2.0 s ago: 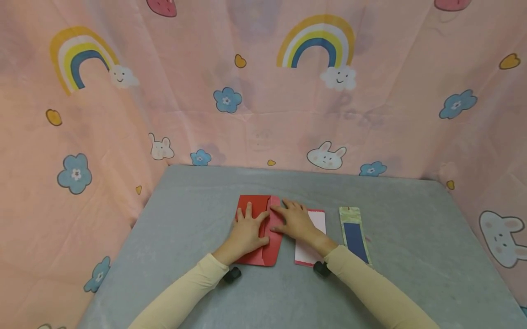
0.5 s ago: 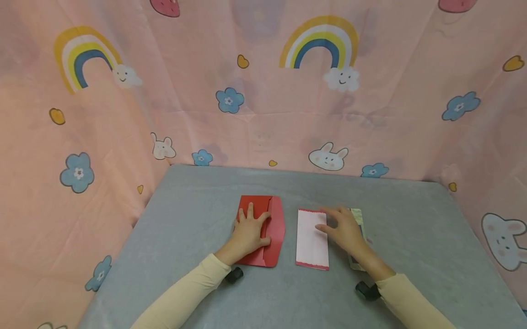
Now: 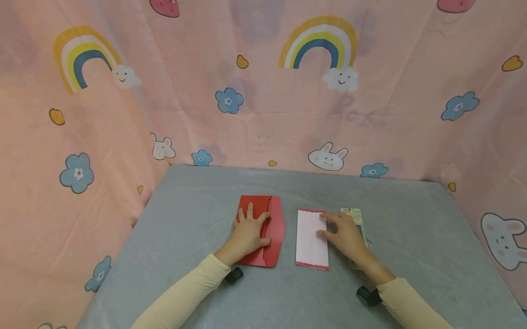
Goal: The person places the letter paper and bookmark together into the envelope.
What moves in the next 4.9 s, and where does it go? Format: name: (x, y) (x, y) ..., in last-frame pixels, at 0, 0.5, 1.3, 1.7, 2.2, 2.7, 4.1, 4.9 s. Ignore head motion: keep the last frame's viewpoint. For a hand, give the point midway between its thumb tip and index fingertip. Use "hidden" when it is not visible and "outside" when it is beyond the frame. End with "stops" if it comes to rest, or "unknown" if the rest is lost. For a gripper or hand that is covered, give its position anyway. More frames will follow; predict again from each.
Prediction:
folded white letter paper with red edges: (312, 239) (312, 239) (313, 239) (313, 239) (313, 239) (312, 237) (295, 228) (292, 224)
right hand: (326, 224) (323, 226) (322, 224) (323, 224) (327, 223) (327, 220) (311, 210) (308, 206)

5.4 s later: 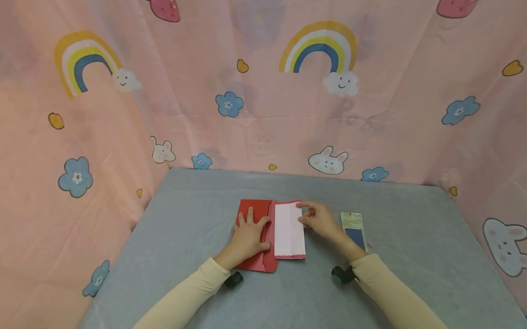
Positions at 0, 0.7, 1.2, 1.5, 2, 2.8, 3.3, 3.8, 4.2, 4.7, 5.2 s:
folded white letter paper with red edges: (289, 230) (285, 231) (285, 231) (283, 231) (280, 232) stops
right hand: (305, 212) (301, 212) (300, 213) (300, 213) (296, 214) stops

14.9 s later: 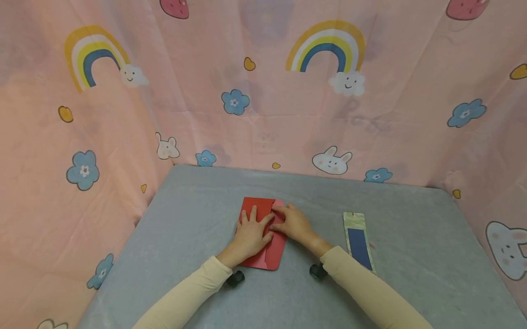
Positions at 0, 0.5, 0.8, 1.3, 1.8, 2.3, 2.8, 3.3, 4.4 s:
right hand: (278, 217) (280, 215) (282, 214) (296, 212) (326, 211) (348, 213) (355, 218) (355, 224) (355, 224)

